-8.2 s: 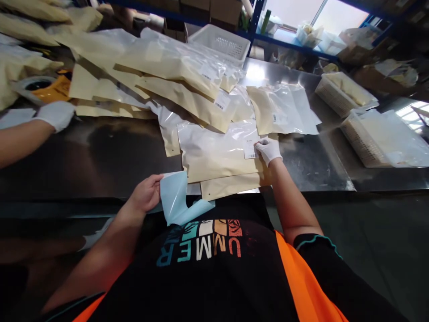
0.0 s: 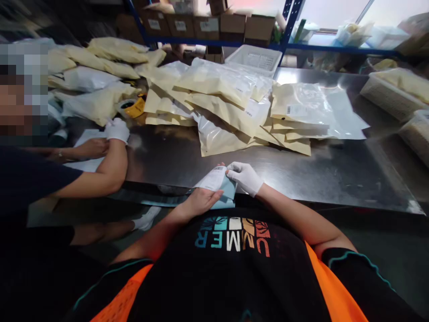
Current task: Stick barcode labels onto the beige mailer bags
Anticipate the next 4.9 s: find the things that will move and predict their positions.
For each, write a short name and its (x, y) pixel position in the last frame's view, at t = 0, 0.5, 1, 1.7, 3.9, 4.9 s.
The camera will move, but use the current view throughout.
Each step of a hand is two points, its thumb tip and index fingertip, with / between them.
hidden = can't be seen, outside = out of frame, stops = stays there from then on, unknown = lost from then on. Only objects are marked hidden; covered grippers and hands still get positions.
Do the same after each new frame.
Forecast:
blue label backing strip: (220, 187) (224, 195) (222, 203) (222, 202) (286, 200) (281, 192)
white label sheet: hidden hidden hidden hidden (204, 178) (151, 223)
left hand: (223, 190)/(228, 184) (220, 178)/(224, 174) (227, 185)/(224, 194) (225, 185)/(225, 193) (214, 160)/(208, 169) (148, 207)/(148, 214)
right hand: (224, 171)/(228, 175) (223, 182)/(228, 185) (218, 190)/(231, 195) (222, 189)/(232, 197) (279, 186)/(278, 184) (275, 184)/(279, 182)

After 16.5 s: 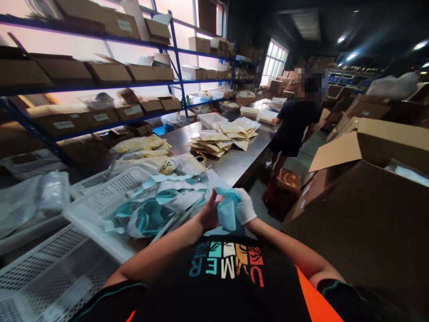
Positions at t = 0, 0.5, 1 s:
blue label backing strip: (227, 207) (218, 205) (210, 202)
right hand: (232, 191)/(232, 195) (220, 224)/(210, 210) (209, 228)/(209, 224)

